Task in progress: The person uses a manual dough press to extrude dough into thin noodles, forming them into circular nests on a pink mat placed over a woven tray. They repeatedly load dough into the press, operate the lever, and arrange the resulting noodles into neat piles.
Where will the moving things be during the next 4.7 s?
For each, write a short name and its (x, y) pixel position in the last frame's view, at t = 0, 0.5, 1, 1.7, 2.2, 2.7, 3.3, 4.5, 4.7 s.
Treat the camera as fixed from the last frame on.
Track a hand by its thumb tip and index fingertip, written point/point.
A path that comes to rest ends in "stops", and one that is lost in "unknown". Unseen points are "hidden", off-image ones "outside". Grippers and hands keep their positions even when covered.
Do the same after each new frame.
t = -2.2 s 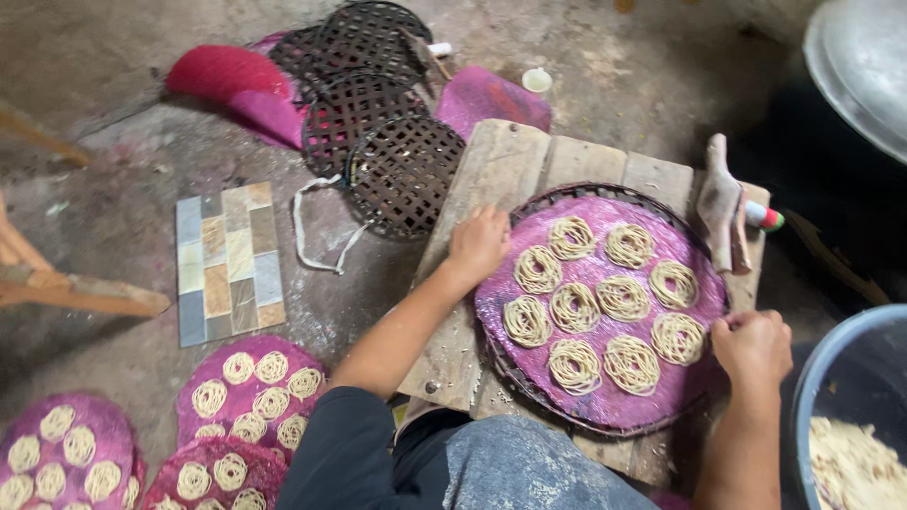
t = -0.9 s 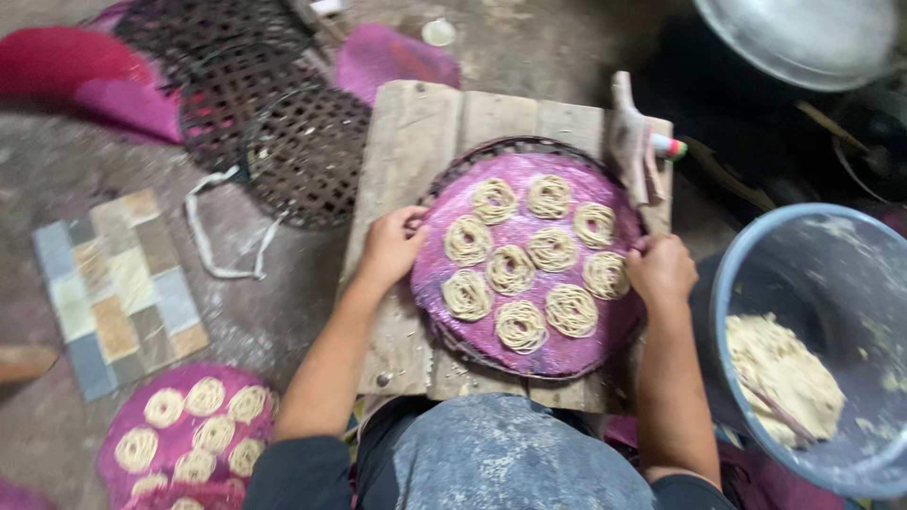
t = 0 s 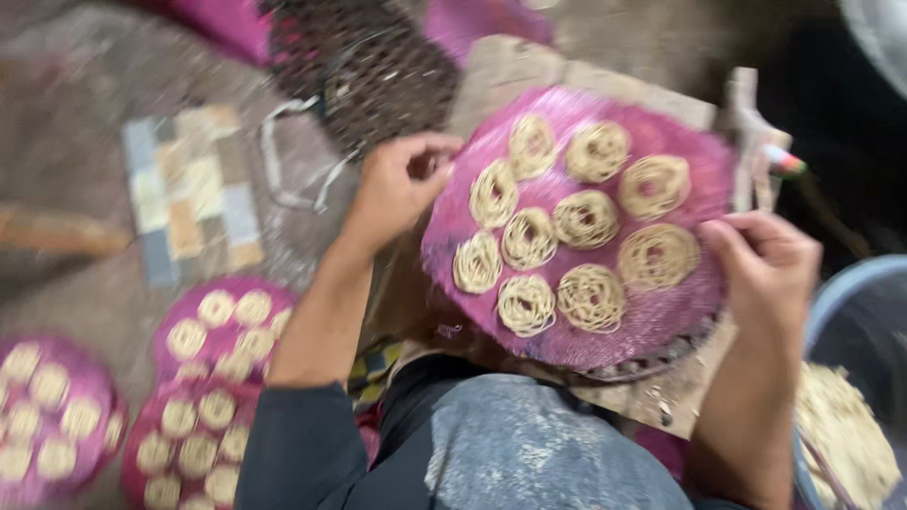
pink mat filled with ten noodle nests: (578, 227) (136, 227) (251, 293) (260, 281) (399, 274) stops
second pink woven plastic mat: hidden hidden hidden hidden hidden hidden outside (592, 268) (555, 268)
left hand: (448, 168)/(452, 145) (136, 237)/(119, 217) (223, 317)/(216, 305) (311, 300)/(299, 299) (330, 165)/(336, 159) (634, 276)/(660, 244) (585, 266)/(617, 227) (556, 279)/(564, 256) (527, 269)/(537, 258)
right hand: (710, 226)/(713, 224) (408, 154)/(414, 150) (345, 244)/(351, 230) (433, 249)/(431, 246) (710, 336)/(689, 336) (628, 348)/(648, 329) (672, 500)/(683, 498) (567, 348)/(593, 320) (581, 308)/(622, 271)

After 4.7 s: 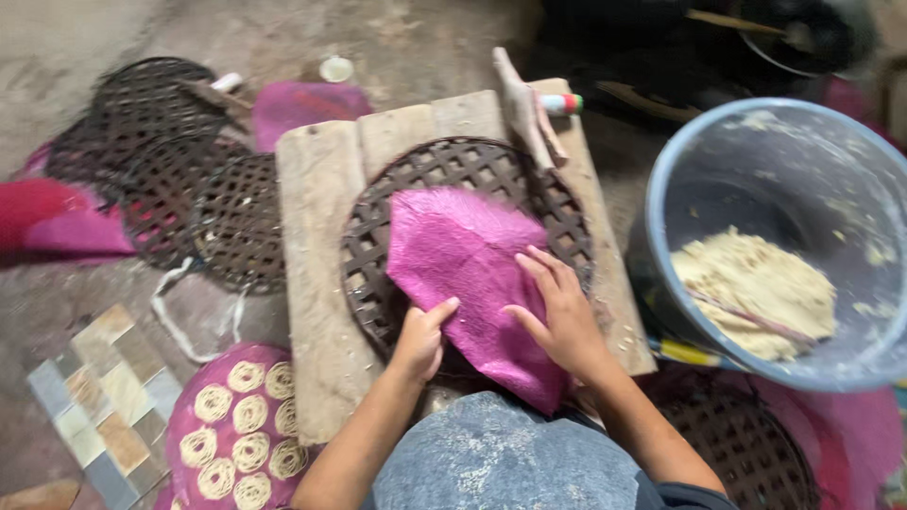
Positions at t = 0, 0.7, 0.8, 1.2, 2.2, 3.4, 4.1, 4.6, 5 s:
second pink woven plastic mat: (475, 283) (456, 319) (452, 327) (456, 387) (482, 264) (470, 255) stops
dough press barrel with wooden handles and green nozzle: (546, 109) (546, 109) (546, 109) (546, 109) (546, 109) (498, 253) (566, 213) (644, 208) (663, 191)
dough press plunger with wooden handle: (520, 108) (520, 108) (520, 108) (520, 108) (520, 108) (528, 251) (748, 374) (740, 181) (740, 145)
thin brown dough spatula: (751, 317) (751, 317) (751, 317) (751, 317) (751, 317) (751, 317) (751, 317) (670, 311) (714, 276)
left hand: (453, 298)/(458, 283) (379, 344)/(393, 288) (388, 354)/(412, 307) (329, 415)/(335, 386) (474, 259)/(459, 212) (533, 266)/(544, 241) (578, 270)/(592, 263) (646, 248)/(650, 241) (687, 214)/(690, 187)
right hand: (504, 310)/(517, 259) (512, 391)/(491, 383) (511, 399)/(486, 395) (606, 364)/(595, 342) (490, 285)/(483, 230) (570, 278)/(562, 246) (791, 400)/(794, 386) (712, 317)/(726, 302) (741, 294)/(734, 289)

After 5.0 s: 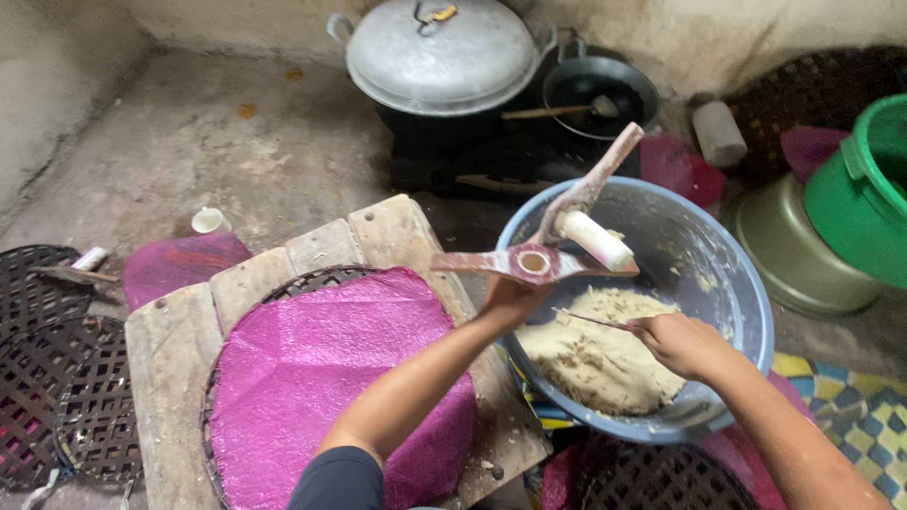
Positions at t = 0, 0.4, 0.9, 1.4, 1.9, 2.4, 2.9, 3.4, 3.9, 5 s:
dough press barrel with wooden handles and green nozzle: (533, 264) (535, 275) (526, 286) (515, 267) (437, 322) (368, 359) (370, 372) (318, 343) (319, 343) (306, 369)
dough press plunger with wooden handle: (572, 215) (574, 223) (569, 227) (561, 211) (483, 272) (387, 310) (383, 316) (296, 278) (300, 279) (282, 307)
thin brown dough spatula: (609, 323) (616, 290) (592, 318) (567, 347) (549, 333) (422, 359) (400, 374) (381, 388) (390, 359) (308, 330)
left hand: (558, 279)/(554, 254) (561, 281)/(549, 248) (552, 290)/(544, 257) (539, 278)/(531, 252) (459, 340)/(444, 284) (392, 372)/(381, 341) (387, 371)/(360, 321) (328, 336)/(282, 303) (327, 334)/(281, 304) (325, 357)/(302, 327)
right hand: (636, 335)/(630, 330) (635, 312)/(627, 309) (619, 346)/(633, 327) (573, 353)/(563, 346) (575, 337)/(558, 330) (442, 361)/(415, 335) (395, 363)/(389, 340) (397, 402)/(369, 373) (413, 376)/(391, 361) (392, 349)/(347, 332)

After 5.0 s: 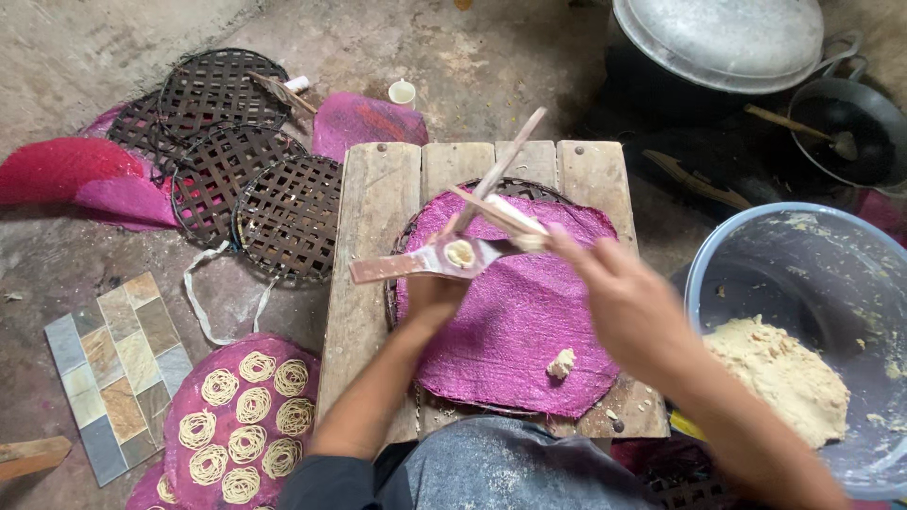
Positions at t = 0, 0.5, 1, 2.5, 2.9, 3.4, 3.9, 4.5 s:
dough press barrel with wooden handles and green nozzle: (459, 255) (460, 244) (483, 281) (511, 360) (512, 377) (482, 333) (458, 308) (467, 305)
dough press plunger with wooden handle: (482, 193) (473, 173) (535, 229) (654, 332) (541, 378) (537, 296) (486, 283) (497, 280)
thin brown dough spatula: (513, 222) (520, 262) (532, 290) (733, 404) stops
left hand: (480, 253)/(470, 219) (470, 250)/(438, 205) (497, 274)/(490, 218) (537, 399)/(545, 353) (530, 405)/(535, 365) (361, 271)/(418, 192) (363, 241)/(376, 234) (372, 233)/(387, 230)
right hand: (578, 274)/(544, 240) (559, 306)/(541, 276) (578, 314)/(558, 291) (658, 341)/(640, 285) (533, 400)/(534, 342) (595, 318)/(563, 346) (532, 307)/(540, 350) (529, 298)/(550, 341)

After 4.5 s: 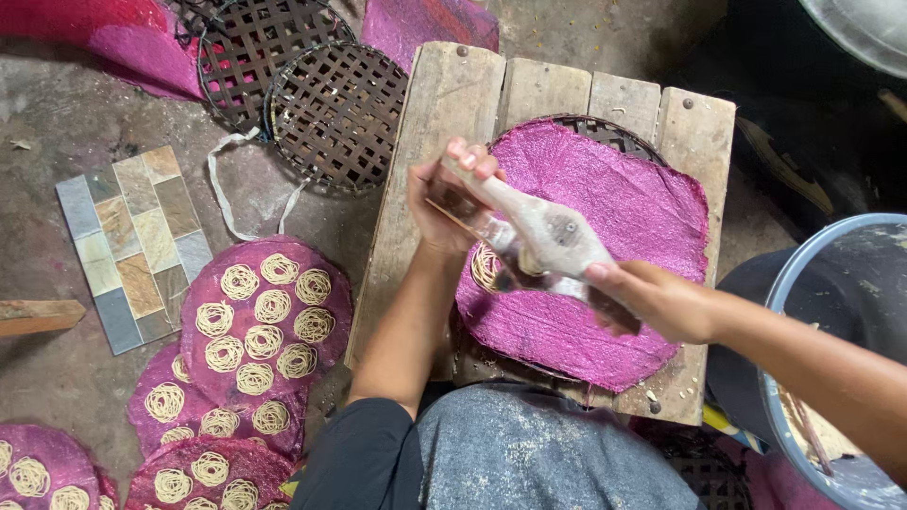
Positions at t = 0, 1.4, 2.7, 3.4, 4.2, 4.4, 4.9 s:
second pink woven plastic mat: (584, 255) (584, 255) (584, 255) (572, 260) (570, 206) (577, 204) (577, 204)
round dark woven tray: (577, 248) (577, 248) (577, 248) (568, 256) (558, 219) (573, 212) (573, 212)
dough press barrel with wooden handles and green nozzle: (522, 255) (536, 210) (536, 166) (666, 256) (658, 241) (620, 234) (514, 202)
dough press plunger with wooden handle: (561, 235) (573, 183) (564, 158) (716, 278) (714, 264) (672, 246) (541, 183)
left hand: (432, 155)/(451, 155) (427, 97)/(467, 101) (478, 117)/(510, 145) (509, 139)/(501, 125) (481, 248)/(500, 207) (492, 224)/(503, 189) (407, 110)/(443, 130)
right hand: (591, 262)/(597, 308) (603, 213)/(589, 255) (596, 185)/(589, 207) (710, 330)/(649, 301) (728, 318)/(650, 294) (681, 290)/(623, 286) (570, 210)/(571, 234)

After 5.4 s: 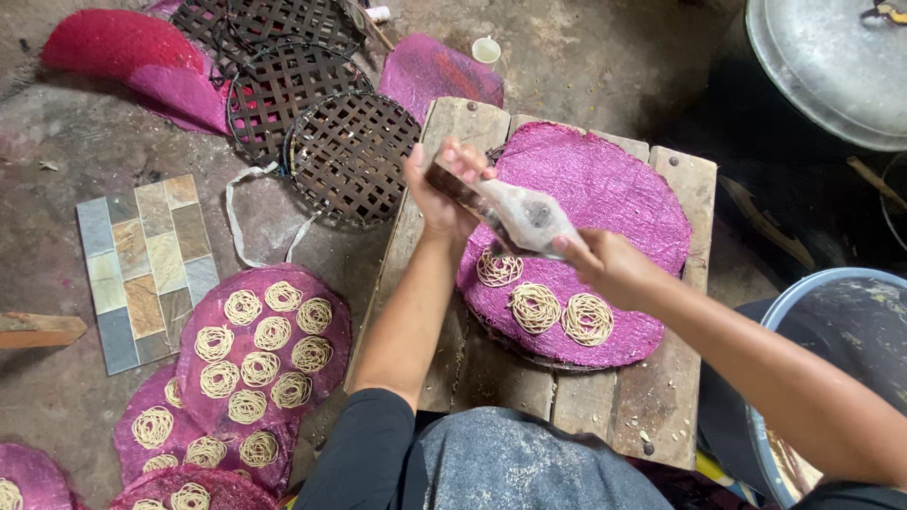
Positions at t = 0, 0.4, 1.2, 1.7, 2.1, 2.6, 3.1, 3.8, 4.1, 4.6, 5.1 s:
second pink woven plastic mat: (574, 244) (574, 244) (574, 244) (574, 244) (574, 244) (574, 244) (567, 249) (549, 247) (570, 248) stops
round dark woven tray: (570, 251) (570, 251) (570, 251) (570, 251) (570, 251) (570, 251) (565, 256) (548, 254) (570, 263) stops
dough press barrel with wooden handles and green nozzle: (513, 231) (523, 221) (528, 229) (521, 198) (520, 187) (536, 171) (571, 160) (698, 338) (568, 326) (605, 437) (709, 274)
dough press plunger with wooden handle: (533, 217) (543, 207) (550, 212) (535, 183) (535, 171) (551, 163) (589, 156) (725, 351) (589, 339) (641, 485) (802, 502)
left hand: (415, 150)/(447, 168) (425, 147)/(456, 159) (462, 163)/(491, 158) (453, 103)/(458, 130) (450, 93)/(455, 117) (475, 101)/(526, 123) (484, 162)/(490, 137) (447, 254)/(440, 201) (488, 346)/(492, 297) (603, 460)/(653, 453) (700, 327)/(690, 331)
right hand: (555, 242)/(560, 247) (565, 230)/(569, 231) (582, 229)/(576, 263) (559, 198)/(561, 208) (560, 185)/(562, 194) (575, 180)/(576, 184) (605, 184)/(588, 183) (720, 396)/(666, 371) (593, 395)/(594, 362) outside/(702, 480) outside

